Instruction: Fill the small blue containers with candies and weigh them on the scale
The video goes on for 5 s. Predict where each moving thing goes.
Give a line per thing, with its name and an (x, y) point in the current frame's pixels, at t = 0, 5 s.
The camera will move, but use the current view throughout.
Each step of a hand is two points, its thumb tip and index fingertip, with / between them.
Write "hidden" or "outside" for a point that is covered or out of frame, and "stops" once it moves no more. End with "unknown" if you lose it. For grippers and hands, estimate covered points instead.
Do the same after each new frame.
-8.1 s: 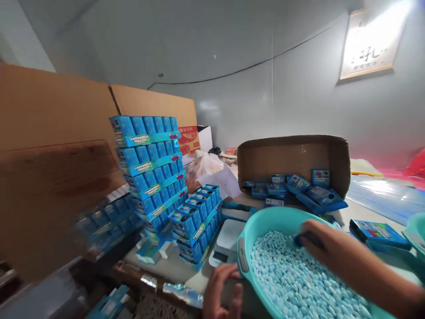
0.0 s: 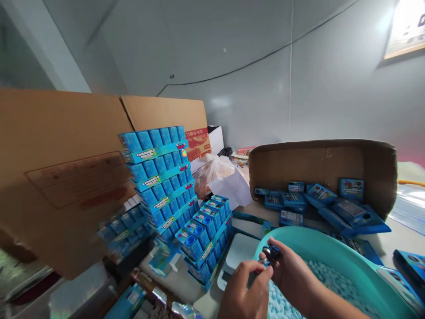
left hand: (255, 276)/(267, 267) (237, 246)/(236, 238)

